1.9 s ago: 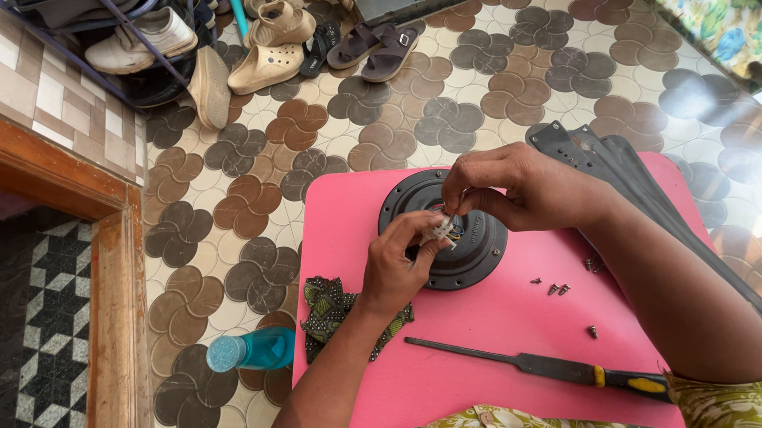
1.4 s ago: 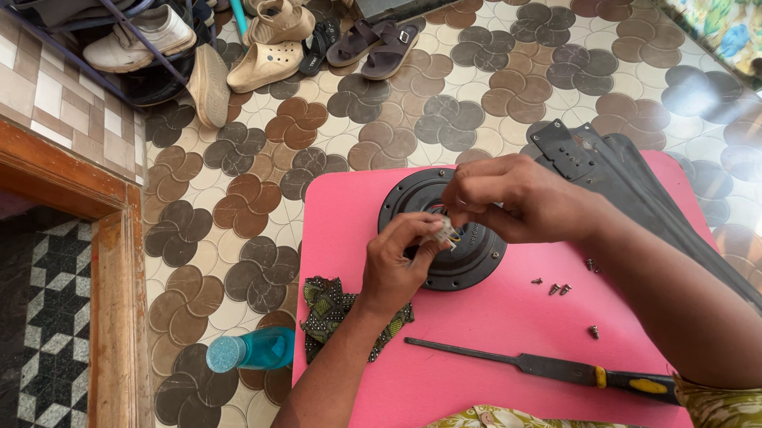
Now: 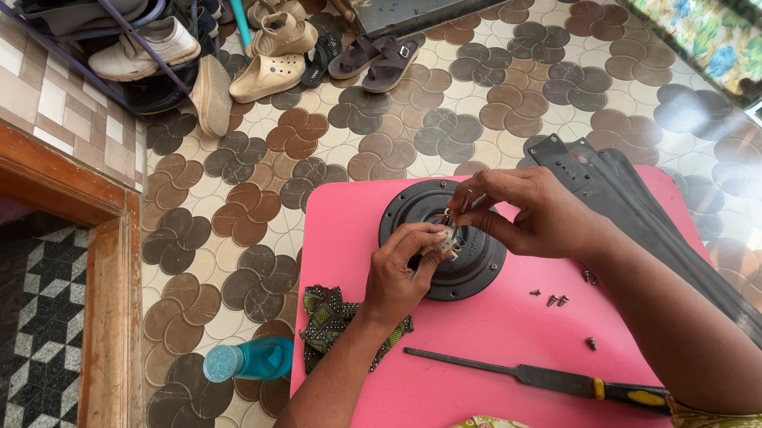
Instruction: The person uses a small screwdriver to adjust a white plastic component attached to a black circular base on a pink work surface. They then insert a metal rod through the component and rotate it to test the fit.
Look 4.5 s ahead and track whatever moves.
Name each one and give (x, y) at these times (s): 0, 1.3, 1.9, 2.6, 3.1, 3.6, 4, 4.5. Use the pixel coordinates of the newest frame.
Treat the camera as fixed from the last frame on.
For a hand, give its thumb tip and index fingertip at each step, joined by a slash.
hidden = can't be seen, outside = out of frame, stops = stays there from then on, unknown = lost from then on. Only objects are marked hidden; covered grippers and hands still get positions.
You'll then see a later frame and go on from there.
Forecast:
right hand: (466, 221)/(460, 204) (472, 215)/(470, 202) (474, 221)/(476, 209) (476, 215)/(470, 199) (474, 229)/(470, 226) (472, 246)/(469, 240) (463, 248)/(463, 243) (453, 221)/(468, 221)

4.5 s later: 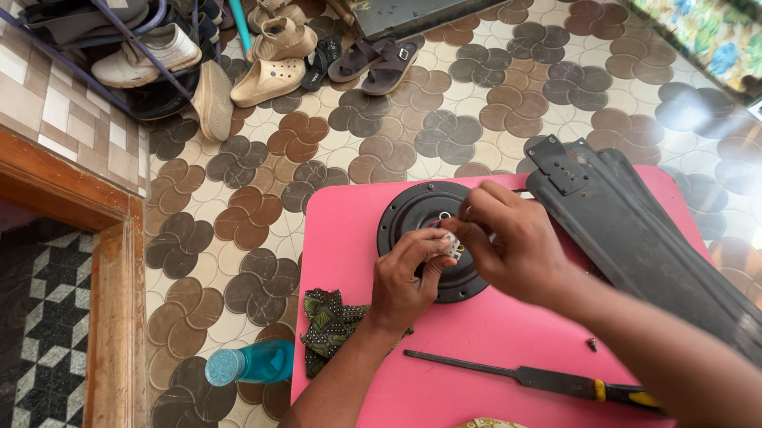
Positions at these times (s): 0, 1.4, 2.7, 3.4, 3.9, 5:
right hand: (452, 225)/(467, 224) (472, 221)/(477, 217) (461, 222)/(475, 230) (479, 232)/(481, 231) (472, 231)/(476, 232) (466, 244)/(465, 241)

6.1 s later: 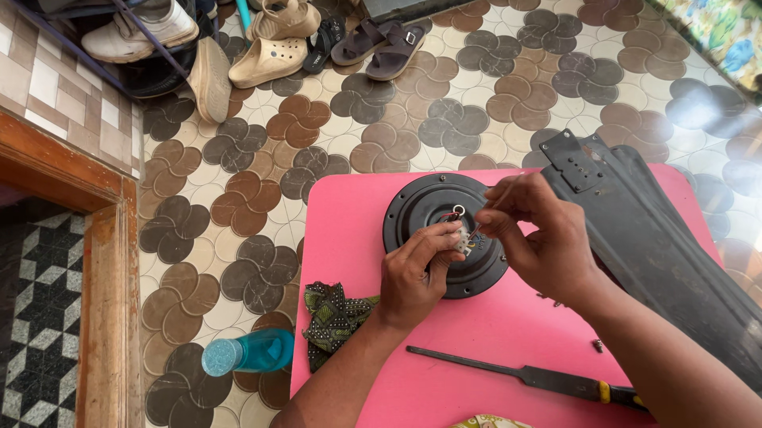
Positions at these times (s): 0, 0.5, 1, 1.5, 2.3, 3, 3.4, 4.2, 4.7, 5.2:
small thin metal screwdriver: (495, 203) (495, 208) (496, 229) (503, 233) (552, 205) (508, 213) (497, 223) (503, 224) (519, 213) (505, 307)
white plastic connector component: (462, 240) (463, 240) (463, 241) (461, 238) (455, 235) (459, 236) (459, 237) (457, 237) (457, 236) (445, 230)
left hand: (457, 245)/(457, 238) (458, 246)/(458, 239) (458, 247)/(458, 238) (460, 243)/(453, 237) (453, 240)/(448, 233) (454, 241)/(450, 235) (457, 243)/(451, 237) (454, 241)/(453, 239) (461, 241)/(461, 236) (443, 225)/(434, 204)
right hand: (484, 212)/(505, 206) (479, 222)/(498, 216) (483, 238)/(488, 231) (481, 240)/(493, 238) (535, 202)/(541, 200) (489, 223)/(495, 221) (483, 235)/(487, 232) (489, 223)/(496, 227) (519, 200)/(520, 206) (492, 321)/(494, 313)

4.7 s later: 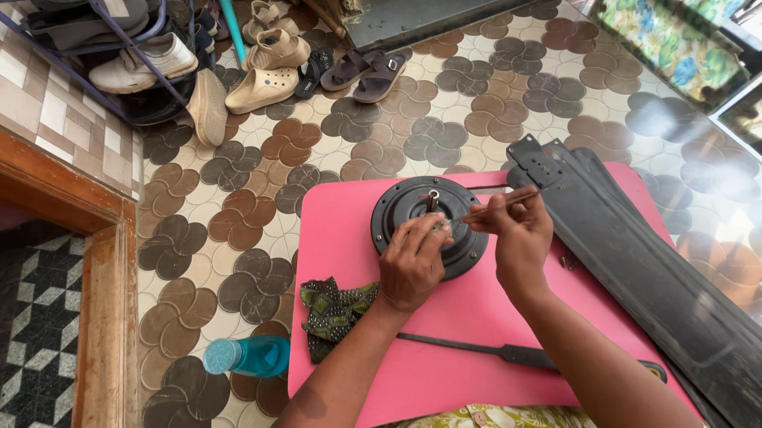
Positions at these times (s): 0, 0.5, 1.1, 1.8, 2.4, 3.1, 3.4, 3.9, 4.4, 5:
small thin metal screwdriver: (498, 206) (491, 297) (499, 324) stops
white plastic connector component: (442, 227) (432, 224) (465, 226) (466, 181) (460, 189) (479, 180) (476, 181) stops
left hand: (446, 232)/(445, 227) (429, 218)/(420, 200) (439, 225)/(445, 215) (432, 175)/(443, 167) (435, 192)/(437, 174) (445, 211)/(445, 201) (442, 202)/(442, 200) (450, 206)/(446, 206) (453, 213)/(448, 206) (453, 218)/(428, 185)
right hand: (497, 194)/(498, 199) (479, 309)/(480, 301) (461, 251)/(471, 231) (490, 176)/(472, 172) (475, 205)/(465, 174) (509, 168)/(487, 163) (506, 170)/(484, 167) (505, 172)/(485, 166) (505, 171)/(488, 165) (505, 181)/(491, 169)

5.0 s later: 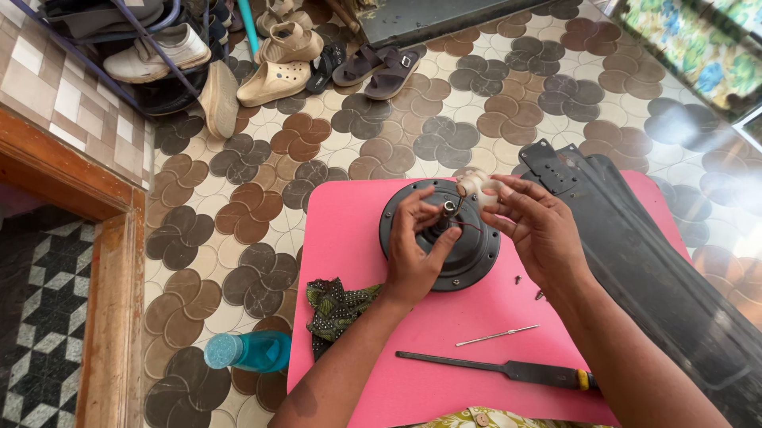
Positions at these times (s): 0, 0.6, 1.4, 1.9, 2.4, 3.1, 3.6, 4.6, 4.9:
white plastic connector component: (477, 188) (463, 217) (451, 205) (455, 203) (452, 206) (454, 207) (456, 210) (452, 213) (451, 215)
left hand: (458, 229)/(433, 194) (444, 231)/(436, 205) (468, 230)/(452, 182) (460, 225)/(447, 187) (448, 225)/(450, 191) (451, 229)/(451, 195) stops
right hand: (512, 192)/(498, 179) (467, 250)/(479, 226) (480, 207)/(469, 194) (463, 225)/(484, 208) (468, 224)/(477, 201) (468, 227)/(476, 205) (466, 234)/(473, 206) (456, 232)/(473, 208) (455, 230)/(471, 206)

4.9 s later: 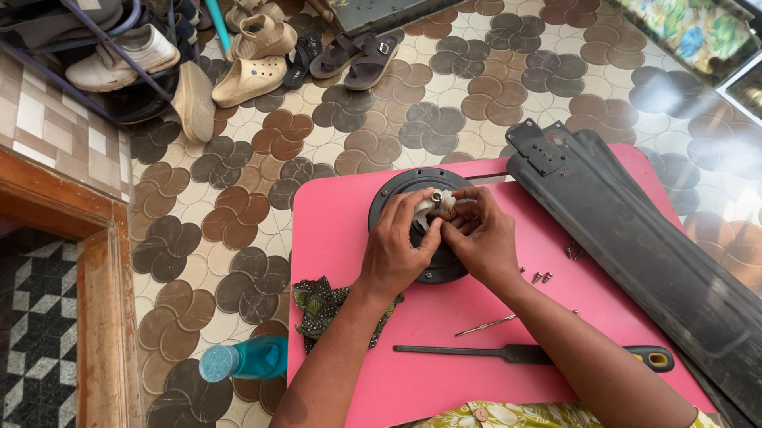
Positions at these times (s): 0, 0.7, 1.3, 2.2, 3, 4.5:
white plastic connector component: (436, 206) (443, 211) (443, 213) (490, 169) (489, 209) (436, 196)
left hand: (437, 223)/(429, 188) (429, 227)/(416, 186) (444, 225)/(434, 206) (452, 225)/(435, 192) (443, 215)/(437, 199) (436, 209)/(432, 179)
right hand: (441, 220)/(456, 195) (451, 214)/(458, 184) (442, 238)/(436, 182) (502, 142)/(483, 153) (475, 235)/(504, 200) (456, 197)/(462, 189)

